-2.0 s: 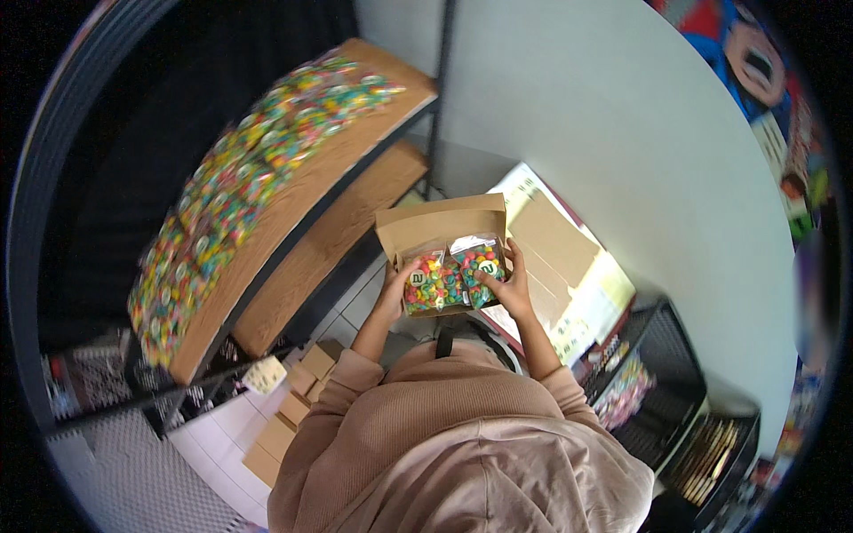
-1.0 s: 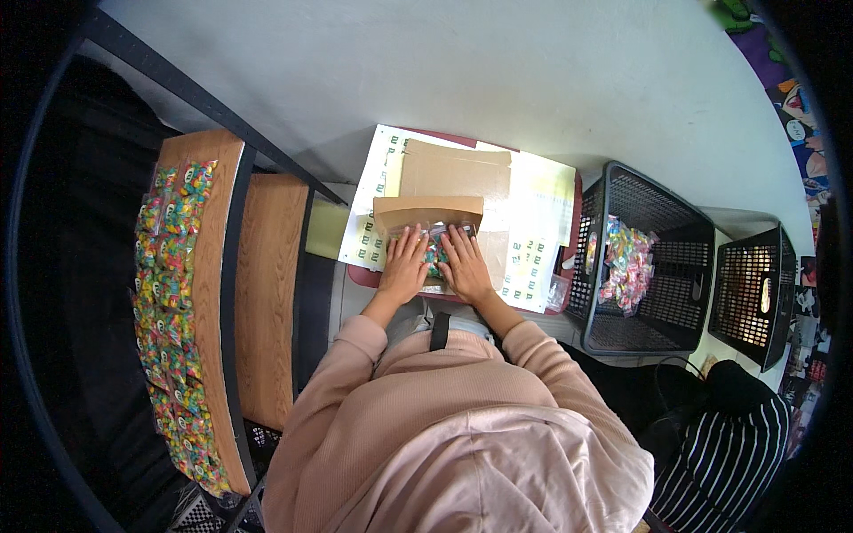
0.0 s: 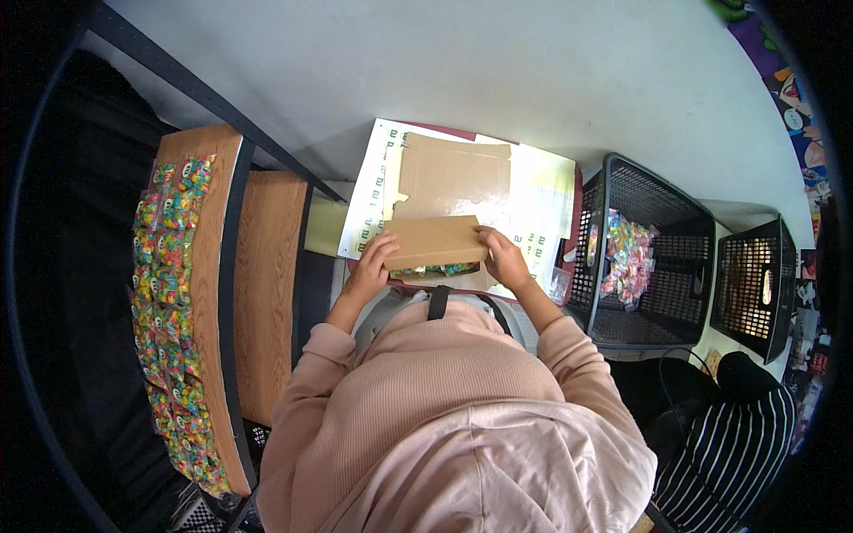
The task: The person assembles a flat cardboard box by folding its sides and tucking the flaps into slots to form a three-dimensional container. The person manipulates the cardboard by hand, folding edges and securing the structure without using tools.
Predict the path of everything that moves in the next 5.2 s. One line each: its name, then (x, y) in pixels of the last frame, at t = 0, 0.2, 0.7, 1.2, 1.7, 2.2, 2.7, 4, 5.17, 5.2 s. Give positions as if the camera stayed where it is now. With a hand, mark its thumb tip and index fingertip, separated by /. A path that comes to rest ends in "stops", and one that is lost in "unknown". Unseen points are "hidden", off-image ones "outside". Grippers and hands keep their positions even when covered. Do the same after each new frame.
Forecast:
left hand: (384, 264)/(396, 247) (399, 272)/(396, 254) (394, 256)/(393, 257) (391, 250)/(393, 250) (391, 243)/(389, 246) (390, 243)/(394, 245) (390, 244)/(395, 243) (390, 243)/(397, 239) (396, 260)/(393, 256) (395, 260)/(393, 256)
right hand: (491, 252)/(481, 236) (484, 270)/(477, 250) (469, 252)/(474, 258) (474, 244)/(473, 249) (473, 241)/(473, 246) (472, 242)/(469, 246) (475, 243)/(471, 246) (472, 247)/(487, 239) (411, 263)/(388, 228) (411, 263)/(388, 228)

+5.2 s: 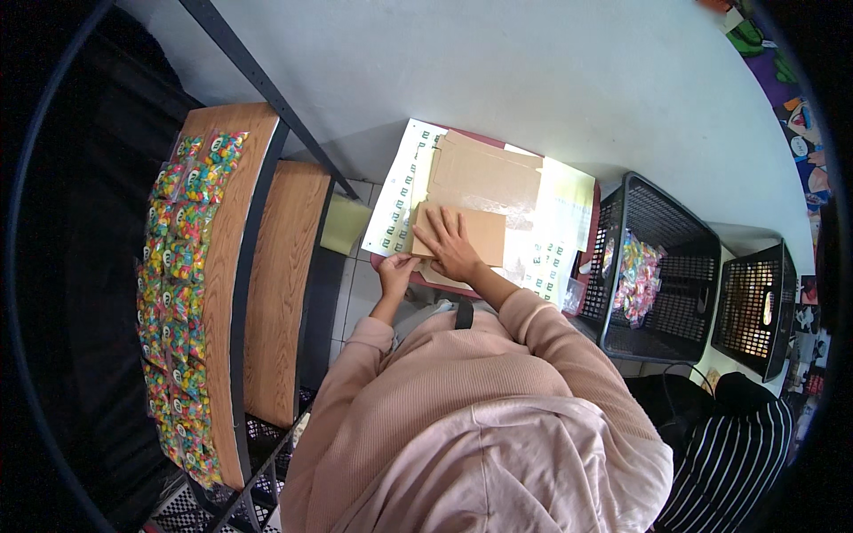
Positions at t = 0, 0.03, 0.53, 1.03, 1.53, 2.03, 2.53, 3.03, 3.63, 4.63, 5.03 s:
brown cardboard box of candy: (460, 236) (459, 236) (460, 236) (457, 236) (459, 217) (477, 195) (478, 174) (485, 168) (493, 170) (494, 183) (492, 184)
left hand: (416, 259)/(414, 256) (416, 260)/(414, 255) (417, 248)/(411, 240) (416, 250)/(413, 245) (411, 218)/(410, 217) (433, 186)/(407, 170) (437, 178)/(436, 171) (440, 181)/(443, 167) (437, 182)/(436, 164) (473, 227)/(476, 217) (473, 227)/(477, 221)
right hand: (433, 263)/(415, 226) (433, 262)/(415, 226) (438, 271)/(434, 221) (459, 269)/(461, 223) (505, 222)/(513, 201) (527, 188)/(528, 178) (527, 192)/(521, 186) (518, 187)/(512, 185) (533, 183)/(520, 188) (544, 186)/(526, 191) (544, 190)/(522, 194)

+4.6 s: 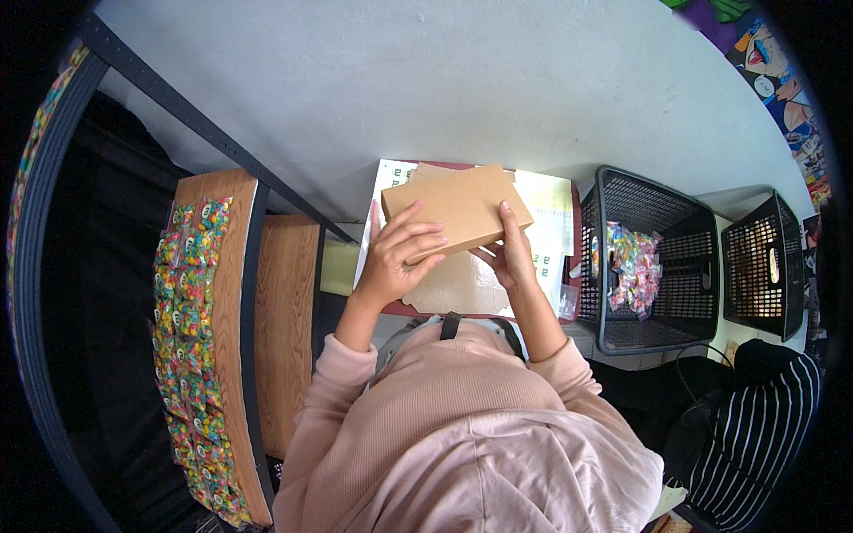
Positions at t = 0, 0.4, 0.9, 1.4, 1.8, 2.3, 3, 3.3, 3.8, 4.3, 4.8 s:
brown cardboard box of candy: (456, 211) (455, 212) (454, 216) (437, 233) (432, 240) (380, 256) (326, 317) (314, 338) (293, 352) stops
flat cardboard box blank: (456, 264) (456, 264) (456, 264) (456, 264) (456, 264) (456, 264) (456, 264) (456, 264) (456, 264) (456, 264) (434, 260)
left hand: (440, 257)/(440, 247) (440, 256)/(443, 250) (422, 247)/(411, 221) (404, 251)/(404, 237) (403, 257)/(399, 239) (347, 274)/(366, 266) (310, 343)/(328, 331) (302, 366)/(317, 353) (295, 364)/(303, 359) (306, 357)/(307, 359) (386, 284)/(375, 270)
right hand: (504, 203)/(494, 210) (505, 206)/(492, 213) (500, 211)/(494, 213) (491, 224)/(485, 214) (468, 222)/(475, 208) (430, 195)/(425, 205) (401, 263)/(400, 257) (397, 287)/(399, 277) (445, 293)/(447, 280) (502, 302)/(507, 296) (507, 287)/(520, 278)

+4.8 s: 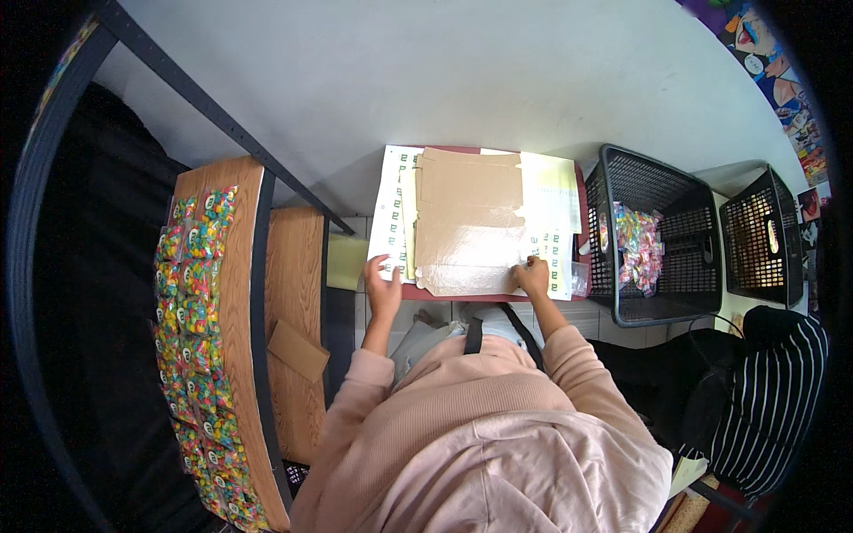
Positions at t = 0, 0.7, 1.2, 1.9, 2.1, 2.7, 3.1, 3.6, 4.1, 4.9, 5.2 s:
flat cardboard box blank: (471, 221) (484, 217) (495, 214) (493, 215) (496, 212) (490, 206) (490, 202) (492, 196) (492, 201) (472, 201) (468, 223)
left hand: (398, 269)/(385, 256) (429, 263)/(412, 252) (437, 252)/(433, 243) (466, 296)/(467, 266) (466, 293)/(475, 277) (467, 275)/(464, 270) (467, 288)/(483, 271) (479, 311)/(481, 265) (471, 293)/(477, 262) (420, 258)/(415, 248) (414, 263)/(428, 257)
right hand: (517, 268)/(529, 259) (518, 266)/(529, 255) (523, 255)/(529, 248) (520, 266)/(523, 246) (523, 268)/(528, 245) (497, 275)/(496, 269) (495, 276)/(492, 266) (484, 296)/(487, 258) (486, 294)/(487, 256) (462, 261)/(462, 249) (460, 263)/(451, 252)

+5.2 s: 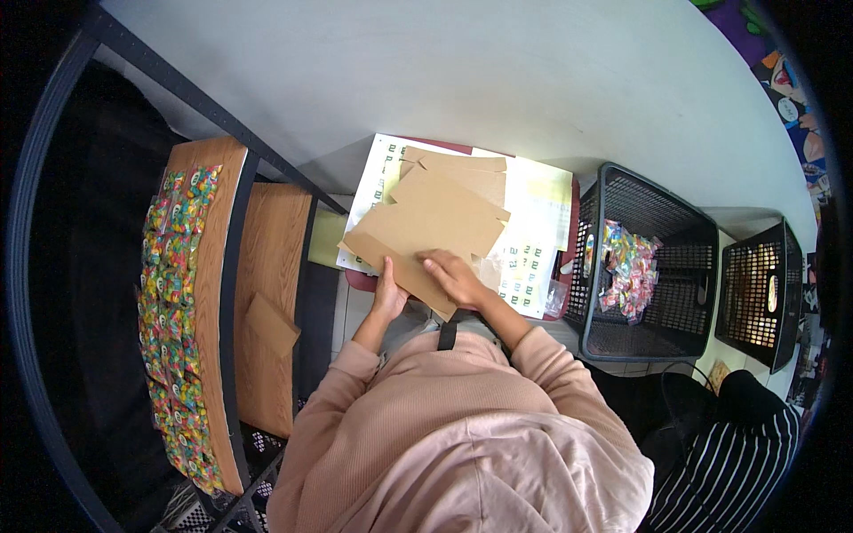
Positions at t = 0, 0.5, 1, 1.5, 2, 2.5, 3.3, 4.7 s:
flat cardboard box blank: (429, 233) (433, 241) (433, 231) (453, 249) (458, 263) (460, 260) (462, 260) (460, 252)
left hand: (386, 257)/(403, 252) (416, 286)/(414, 277) (414, 271)/(416, 262) (384, 275)/(364, 241) (397, 298)/(416, 285) (395, 289)/(421, 280) (425, 264)/(416, 256) (452, 282)/(458, 252)
right hand: (427, 266)/(422, 252) (437, 280)/(436, 248) (452, 294)/(456, 255) (499, 318)/(488, 304) (520, 318)/(513, 293) (506, 311)/(498, 289) (499, 277)/(511, 273) (458, 285)/(465, 253)

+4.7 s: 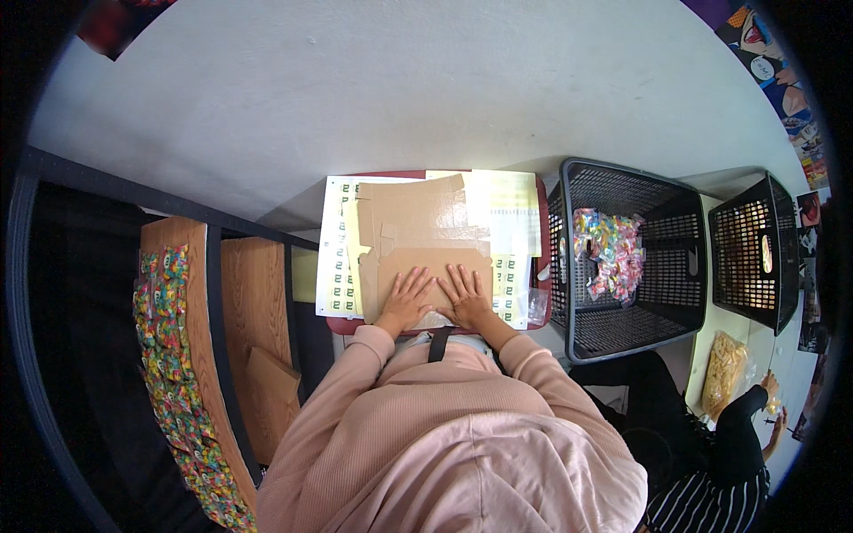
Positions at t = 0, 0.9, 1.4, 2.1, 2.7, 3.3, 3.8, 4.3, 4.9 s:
flat cardboard box blank: (435, 277) (433, 275) (437, 268) (425, 265) (421, 271) (416, 267) (402, 272) (393, 283) (392, 286)
left hand: (432, 308)/(432, 278) (423, 298)/(403, 266) (381, 284)/(373, 273) (365, 287)/(338, 273) (433, 310)/(423, 276) (430, 312)/(418, 259) (428, 308)/(419, 259) (368, 275)/(366, 268) (412, 321)/(390, 275)
right hand: (438, 310)/(440, 277) (449, 302)/(454, 266) (485, 286)/(497, 271) (484, 266)/(488, 255) (504, 279)/(485, 279) (458, 266)/(465, 247) (412, 283)/(419, 247) (397, 298)/(408, 260) (402, 286)/(411, 250)

